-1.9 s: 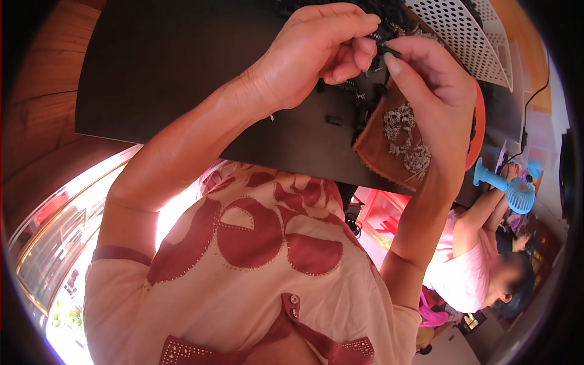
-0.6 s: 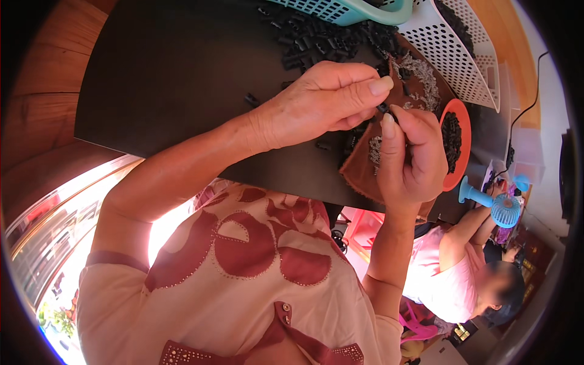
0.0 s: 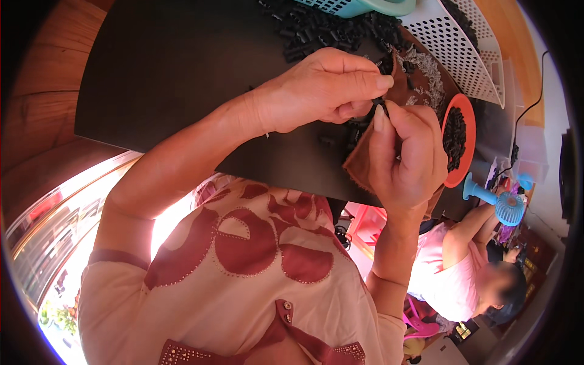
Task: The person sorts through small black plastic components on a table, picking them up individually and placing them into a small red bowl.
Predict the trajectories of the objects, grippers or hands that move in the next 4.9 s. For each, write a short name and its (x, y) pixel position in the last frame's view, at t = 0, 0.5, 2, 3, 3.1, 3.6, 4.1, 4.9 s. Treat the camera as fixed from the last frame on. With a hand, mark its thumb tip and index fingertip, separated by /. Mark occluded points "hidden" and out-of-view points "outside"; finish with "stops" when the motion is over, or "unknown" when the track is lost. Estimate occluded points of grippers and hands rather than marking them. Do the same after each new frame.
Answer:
small black plastic component: (380, 102) (382, 103) (381, 112) (386, 119) (385, 117) (381, 117) (431, 128) (472, 141)
left hand: (389, 76)/(370, 105) (390, 74)/(373, 101) (393, 86)/(363, 110) (400, 90)/(374, 119) (399, 84)/(377, 117) (399, 89)/(379, 117) (394, 94)/(373, 115) (380, 46)/(362, 85)
right hand: (376, 109)/(390, 101) (372, 112)/(390, 102) (378, 116)/(391, 115) (370, 129)/(395, 122) (370, 124)/(398, 108) (361, 120)/(384, 94) (359, 119)/(386, 110) (464, 139)/(468, 134)

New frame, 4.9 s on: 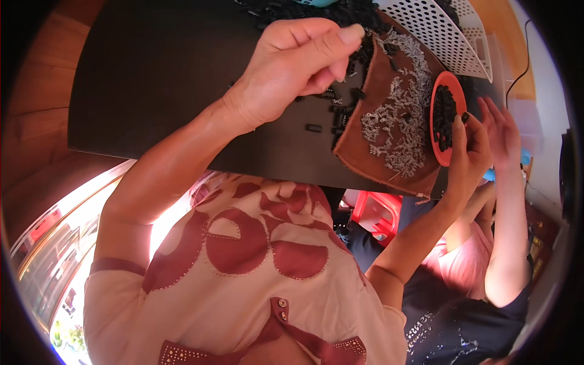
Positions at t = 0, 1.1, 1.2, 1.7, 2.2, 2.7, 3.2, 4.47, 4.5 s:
small black plastic component: hidden hidden hidden hidden (354, 51) (357, 51) (332, 23) (361, 76) (362, 78)
left hand: (353, 27)/(339, 68) outside/(300, 19) outside/(302, 19) (358, 29)/(341, 60) (353, 32)/(351, 57) (350, 38)/(353, 61) (322, 9)/(332, 30) (356, 56)/(361, 84) (357, 58)/(361, 86)
right hand: (456, 116)/(459, 111) (370, 70)/(371, 66) (362, 65)/(369, 64) (365, 78)/(378, 71) (373, 70)/(380, 64) (363, 61)/(371, 57) (354, 73)/(357, 65) (365, 81)/(372, 75) (365, 83)/(373, 76)

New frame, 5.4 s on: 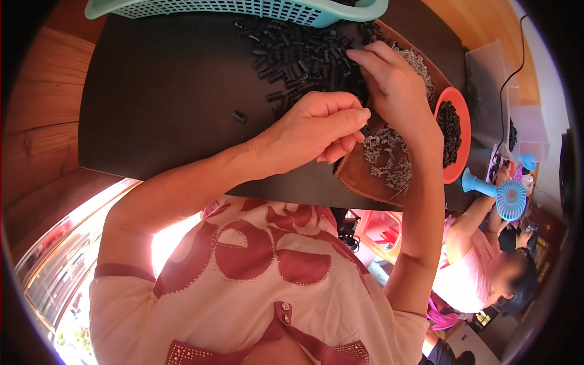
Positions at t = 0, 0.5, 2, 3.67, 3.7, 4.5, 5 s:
small black plastic component: (366, 131) (364, 135) (355, 102) (367, 126) (365, 126) (371, 167) hidden
left hand: (363, 109)/(361, 129) (364, 115)/(363, 133) (347, 82)/(353, 105) (366, 96)/(364, 123) (367, 97)/(361, 126) (375, 118)/(349, 147) (337, 55)/(335, 96)
right hand: (371, 70)/(357, 52) (374, 63)/(368, 52) (386, 112)/(389, 110) (345, 134)/(369, 112) (341, 137)/(367, 110) (346, 169)/(374, 160) (456, 136)/(458, 137)

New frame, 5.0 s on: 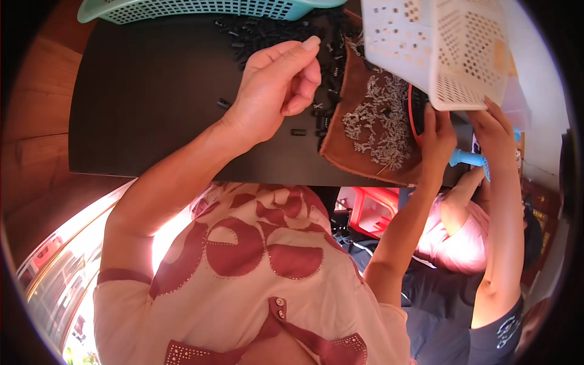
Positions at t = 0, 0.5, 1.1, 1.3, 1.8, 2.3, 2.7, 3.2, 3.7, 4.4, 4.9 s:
white perforated plastic basket: (438, 46) (438, 46) (425, 6) (428, 6) (434, 11) (428, 15) (412, 18) (407, 6) (406, 18) stops
left hand: (308, 38)/(310, 74) (327, 50)/(334, 75) (328, 56)/(330, 80) (329, 59)/(330, 83) (330, 64)/(332, 85) (330, 70)/(332, 88) (329, 72)/(330, 89) (336, 82)/(331, 99) (266, 11)/(285, 42) (346, 182)/(325, 170) (344, 177)/(322, 167)
right hand: (434, 109)/(436, 110) (455, 86)/(435, 81) (442, 35)/(427, 33) (446, 29)/(433, 22) (430, 15)/(420, 7) (418, 19)/(409, 12) (418, 9)/(404, 11) (422, 7)/(408, 15) (403, 45)/(396, 45) (335, 68)/(333, 58) (335, 67)/(333, 61)

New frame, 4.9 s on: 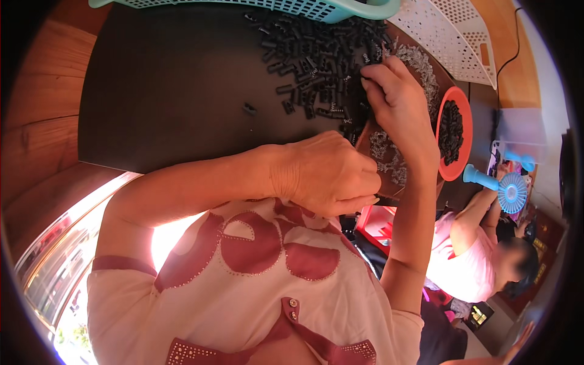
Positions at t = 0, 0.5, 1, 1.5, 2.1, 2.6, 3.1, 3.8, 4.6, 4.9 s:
small black plastic component: hidden hidden hidden (382, 104) (387, 111) (386, 118) (385, 120) (381, 104) (345, 44) (349, 50)
left hand: (366, 197)/(346, 184) (369, 187)/(346, 176) (371, 185)/(350, 176) (373, 88)/(382, 115) (376, 93)/(383, 107) (377, 97)/(383, 109) (385, 101)/(383, 111) (374, 85)/(380, 102) (335, 28)/(345, 55) (338, 32)/(348, 60)
right hand: (371, 80)/(370, 72) (362, 68)/(364, 59) (365, 65)/(364, 59) (382, 109)/(394, 84) (386, 119)/(397, 111) (383, 125)/(395, 115) (381, 127)/(391, 115) (434, 120)/(435, 114) (393, 80)/(392, 70) (372, 77)/(374, 70)

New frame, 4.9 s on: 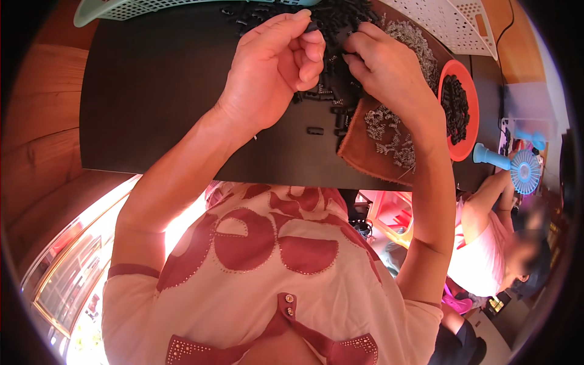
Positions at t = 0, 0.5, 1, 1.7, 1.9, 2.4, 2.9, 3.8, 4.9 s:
small black plastic component: (310, 26) (293, 11) (295, 17) (328, 42) (347, 65) (384, 117) (378, 106) (372, 91) (287, 40)
left hand: (295, 10)/(311, 37) (279, 0)/(296, 24) (284, 3)/(299, 30) (313, 22)/(320, 49) (346, 48)/(348, 69) (383, 99)/(380, 116) (371, 85)/(374, 105) (366, 66)/(365, 95) (266, 23)/(286, 45)
right hand: (354, 55)/(355, 47) (359, 58)/(353, 47) (410, 57)/(402, 47) (423, 43)/(416, 32) (423, 53)/(413, 40) (433, 54)/(428, 43) (415, 44)/(415, 39) (374, 92)/(375, 86) (353, 36)/(348, 28)

